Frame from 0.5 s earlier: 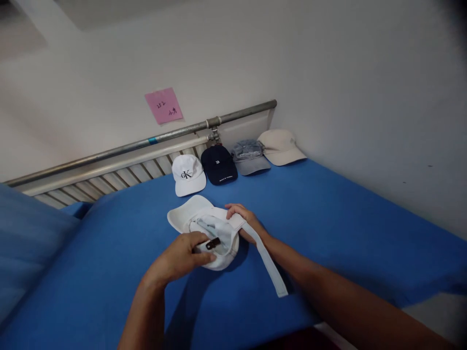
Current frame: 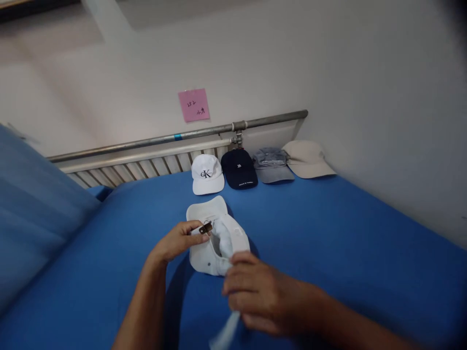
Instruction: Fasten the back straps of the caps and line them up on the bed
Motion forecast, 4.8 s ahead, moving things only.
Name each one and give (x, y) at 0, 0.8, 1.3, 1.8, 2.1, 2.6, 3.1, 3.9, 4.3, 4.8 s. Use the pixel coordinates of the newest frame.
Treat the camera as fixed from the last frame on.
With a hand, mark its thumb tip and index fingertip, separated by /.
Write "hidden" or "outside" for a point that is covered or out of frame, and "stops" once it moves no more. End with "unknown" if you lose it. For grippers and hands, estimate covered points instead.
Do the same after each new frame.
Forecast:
right hand: (241, 313)/(232, 319) (217, 228)/(217, 231) (220, 227)/(221, 230) (216, 231)/(220, 235) (217, 232)/(220, 235) (215, 234)/(218, 237) stops

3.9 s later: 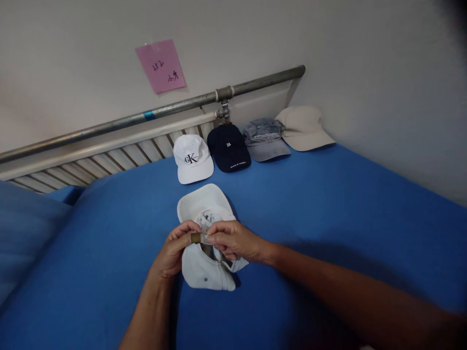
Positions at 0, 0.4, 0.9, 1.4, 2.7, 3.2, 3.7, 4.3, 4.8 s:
left hand: (198, 235)/(198, 234) (200, 234)/(199, 233) (201, 234)/(199, 232) (201, 235)/(200, 233) (200, 248)/(201, 241) (201, 255)/(204, 248) (209, 253)/(207, 246) (201, 254)/(193, 267) (201, 263)/(197, 274)
right hand: (207, 238)/(209, 241) (209, 239)/(209, 241) (209, 240)/(210, 238) (208, 241)/(211, 240) (222, 250)/(217, 235) (221, 255)/(214, 244) (217, 253)/(214, 245) (220, 250)/(219, 244) (212, 273)/(206, 261)

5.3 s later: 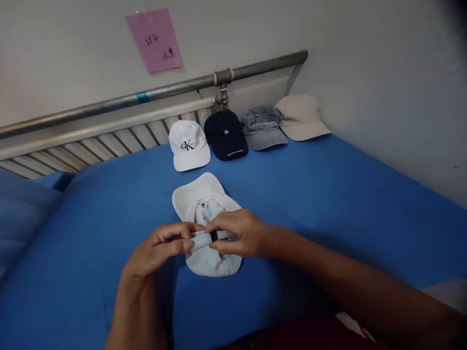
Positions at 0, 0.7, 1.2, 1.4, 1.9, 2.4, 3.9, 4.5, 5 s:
left hand: (193, 241)/(186, 251) (201, 234)/(191, 241) (179, 211)/(196, 234) (177, 212)/(190, 237) (192, 244)/(192, 238) (199, 238)/(200, 235) (200, 238)/(205, 232) (200, 234)/(201, 210) (203, 232)/(203, 213)
right hand: (214, 246)/(204, 238) (208, 242)/(205, 226) (206, 237)/(214, 238) (206, 237)/(216, 238) (211, 229)/(216, 234) (212, 236)/(203, 239) (211, 239)/(214, 240) (209, 232)/(210, 233) (210, 232)/(214, 235)

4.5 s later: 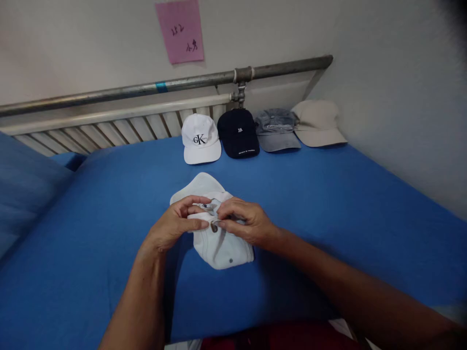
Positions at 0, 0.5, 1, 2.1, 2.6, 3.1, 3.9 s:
left hand: (210, 224)/(211, 201) (213, 222)/(213, 205) (215, 225)/(215, 207) (214, 221)/(213, 210) (216, 227)/(214, 217) (214, 226)/(219, 227) (219, 228)/(218, 231)
right hand: (219, 223)/(220, 225) (219, 224)/(223, 226) (219, 226)/(221, 232) (222, 227)/(218, 218) (227, 223)/(226, 218) (228, 224)/(229, 222) (234, 222)/(229, 215)

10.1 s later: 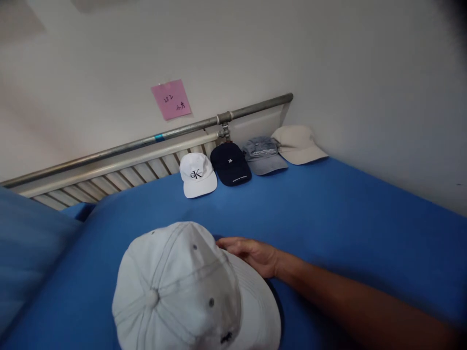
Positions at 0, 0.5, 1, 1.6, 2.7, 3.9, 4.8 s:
white baseball cap with dark polo logo: (193, 292) (214, 293) (235, 259) (230, 253) (232, 255) (237, 216) (154, 186)
right hand: (227, 251)/(213, 249) (232, 240)/(217, 241) (248, 207)/(236, 209) (246, 205)/(240, 208) (241, 209)/(239, 209) (259, 189)/(257, 192) (246, 197)/(242, 202)

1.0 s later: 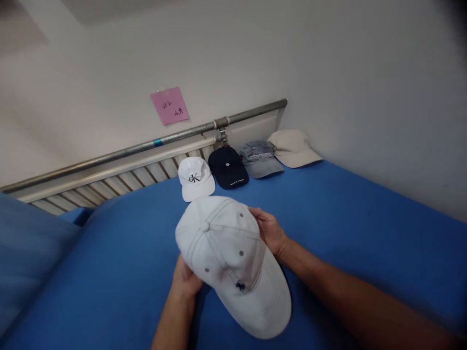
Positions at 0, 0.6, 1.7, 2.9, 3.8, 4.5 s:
white baseball cap with dark polo logo: (231, 262) (225, 256) (228, 258) (233, 219) (151, 190) (162, 189)
left hand: (196, 235)/(206, 228) (186, 235)/(189, 228) (190, 235)/(194, 230) (216, 256)/(217, 235) (149, 215)/(141, 203) (155, 206)/(151, 199)
right hand: (244, 211)/(231, 212) (241, 208)/(236, 211) (237, 213)/(235, 212) (254, 193)/(252, 195) (242, 201)/(238, 206) (232, 206)/(231, 211)

